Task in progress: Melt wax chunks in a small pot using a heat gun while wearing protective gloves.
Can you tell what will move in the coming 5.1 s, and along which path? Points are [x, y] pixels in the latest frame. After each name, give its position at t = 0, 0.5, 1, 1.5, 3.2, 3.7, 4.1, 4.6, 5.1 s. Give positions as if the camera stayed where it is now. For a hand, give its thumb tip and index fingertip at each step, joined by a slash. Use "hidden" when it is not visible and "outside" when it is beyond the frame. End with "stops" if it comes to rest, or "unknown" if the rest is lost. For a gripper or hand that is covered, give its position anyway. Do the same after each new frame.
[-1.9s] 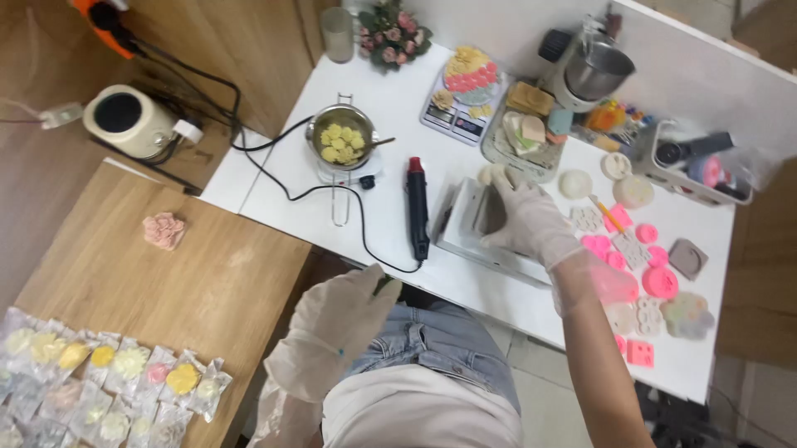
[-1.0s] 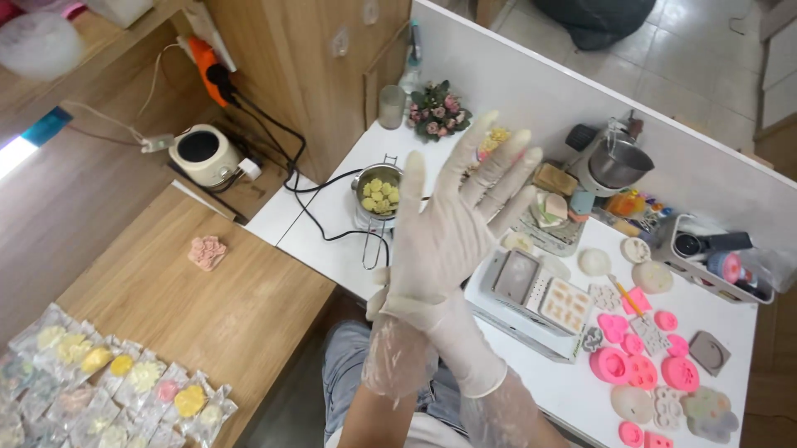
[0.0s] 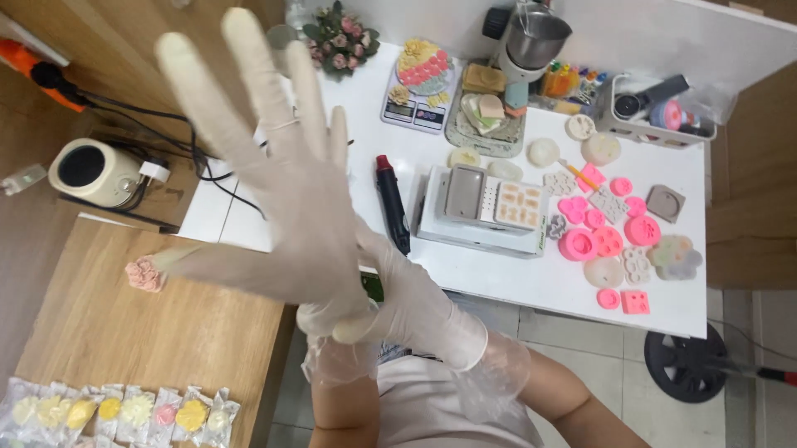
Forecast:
left hand: [194, 278]/[227, 114] [74, 263]/[137, 57] [470, 243]/[447, 195] [482, 275]/[480, 244] [282, 333]/[237, 311] stops
right hand: [323, 328]/[328, 226] [312, 333]/[298, 247] [372, 155]/[431, 89] [389, 171]/[402, 119] unknown

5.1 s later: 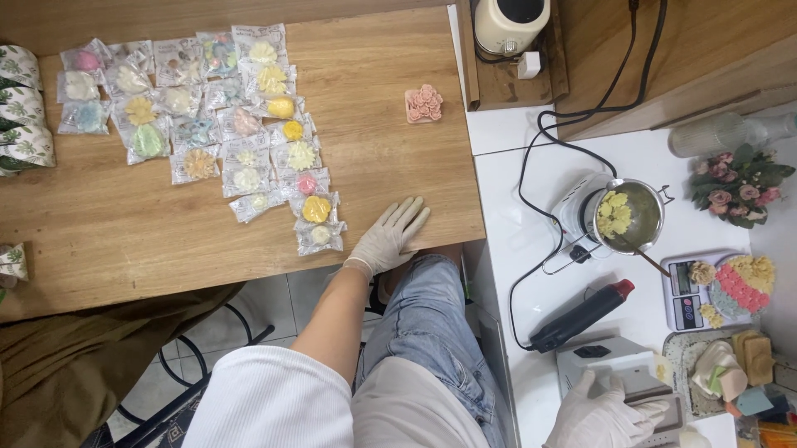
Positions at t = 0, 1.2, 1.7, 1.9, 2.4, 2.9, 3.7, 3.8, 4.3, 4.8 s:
left hand: [414, 255]/[427, 207] [411, 239]/[424, 194] [409, 240]/[420, 195] [409, 242]/[420, 197] [413, 242]/[422, 198] stops
right hand: [588, 371]/[616, 387] [576, 362]/[619, 364] [636, 306]/[681, 316] [650, 254]/[651, 254] [582, 263]/[574, 261] [569, 255]/[552, 255] [555, 264]/[552, 259] [559, 273]/[555, 265] [570, 261]/[575, 253] [565, 260]/[567, 251]

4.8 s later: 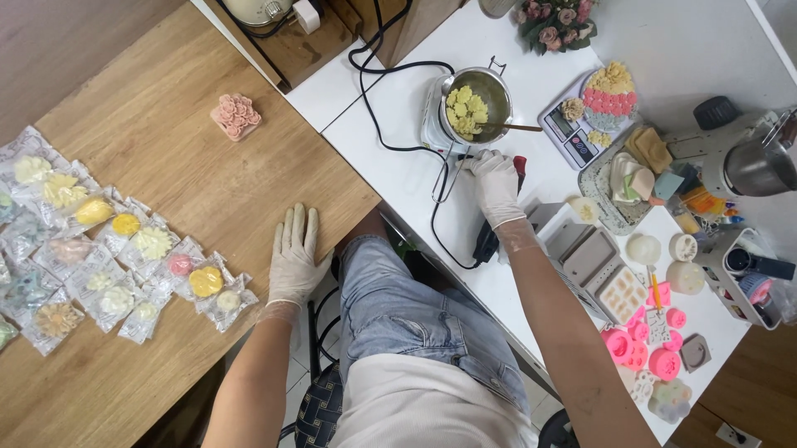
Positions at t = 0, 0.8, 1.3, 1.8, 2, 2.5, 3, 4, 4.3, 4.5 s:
right hand: [466, 173]/[462, 165] [495, 115]/[506, 95] [473, 177]/[470, 162] [476, 171]/[464, 164] [474, 170]/[462, 163] [513, 138]/[522, 136] [500, 119]/[514, 112] [476, 160]/[471, 164] [482, 164]/[463, 161] [481, 164]/[461, 160]

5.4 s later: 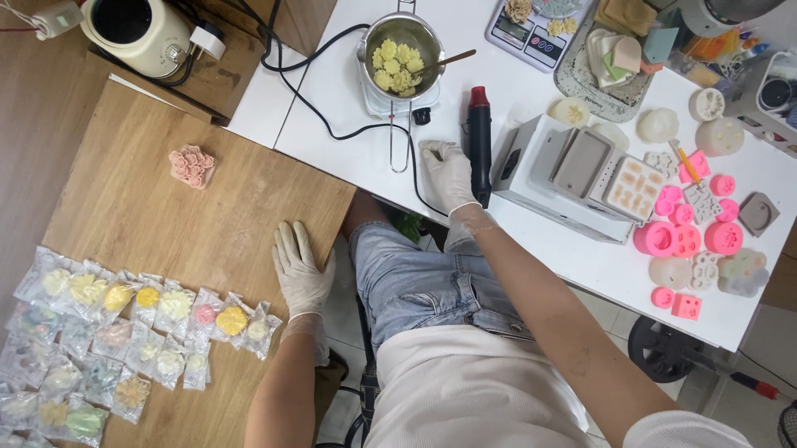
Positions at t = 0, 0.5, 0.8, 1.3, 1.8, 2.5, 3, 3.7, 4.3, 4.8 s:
wooden stirring spoon: [450, 60] [450, 60] [450, 60] [450, 60] [407, 63] [447, 64] stops
right hand: [426, 149]/[427, 144] [419, 167]/[419, 159] [420, 167]/[423, 166] [450, 142]/[441, 142] [403, 53]/[417, 47] [410, 208]/[416, 204] [412, 190]/[408, 182] [413, 195]/[413, 187] [416, 199]/[421, 194] [420, 124]/[422, 121]

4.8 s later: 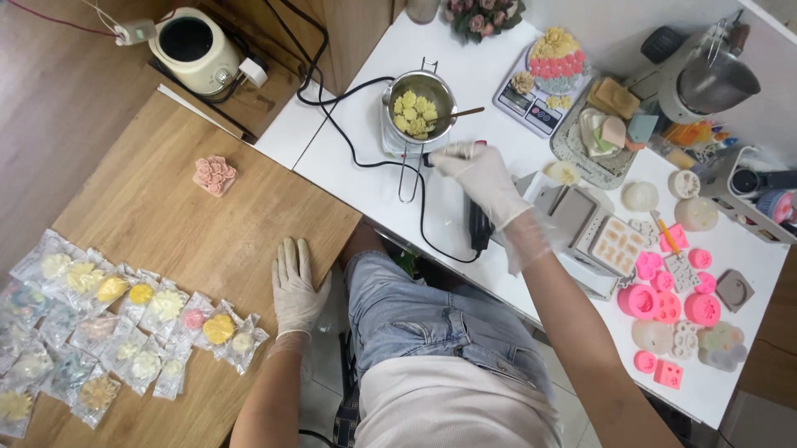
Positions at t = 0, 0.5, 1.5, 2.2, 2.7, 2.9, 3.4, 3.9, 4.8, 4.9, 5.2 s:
wooden stirring spoon: [461, 113] [439, 97] [523, 91] [523, 91] [523, 91] [523, 91] [477, 96] [470, 50] [454, 89] [442, 95] [442, 94]
left hand: [329, 274]/[299, 239] [330, 272]/[299, 237] [322, 277]/[291, 231] [726, 306]/[631, 131] outside [631, 255]/[589, 201] [358, 243]/[325, 253] [378, 195]/[345, 181] [397, 180]/[427, 190] stops
right hand: [433, 162]/[435, 161] [431, 100]/[443, 97] [504, 237]/[500, 229] [513, 272]/[517, 254] [536, 272]/[536, 245] [533, 245]/[525, 223] [464, 101]/[468, 100] [461, 81]/[458, 86] [458, 89]/[447, 101] [441, 100]/[433, 109] [437, 103]/[438, 106]

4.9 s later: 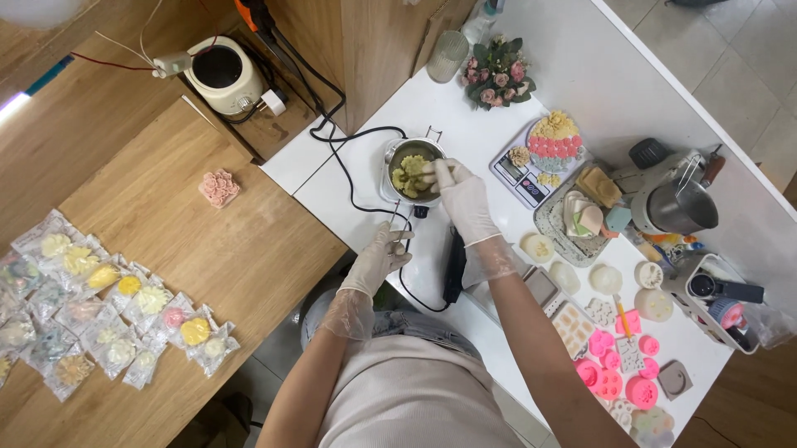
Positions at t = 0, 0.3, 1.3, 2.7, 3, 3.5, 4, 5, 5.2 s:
wooden stirring spoon: [430, 173] [429, 173] [406, 181] [431, 205] [423, 188] [423, 175] [435, 169] [424, 169] [435, 176]
small steel melting pot with wax chunks: [417, 171] [416, 173] [414, 176] [434, 185] stops
left hand: [384, 225]/[412, 239] [382, 225]/[409, 240] [377, 230]/[402, 242] [245, 268]/[239, 264] [298, 258]/[278, 251] [332, 247]/[325, 242] [323, 249]/[317, 247] [322, 260]/[315, 256] [325, 269]/[318, 268]
right hand: [438, 166]/[429, 170] [432, 168]/[434, 169] [417, 169]/[421, 170] [470, 174]/[454, 179] [466, 169]/[457, 174] [455, 162]/[449, 169] [452, 170]/[452, 177] [460, 163]/[449, 170] [462, 167]/[456, 175]

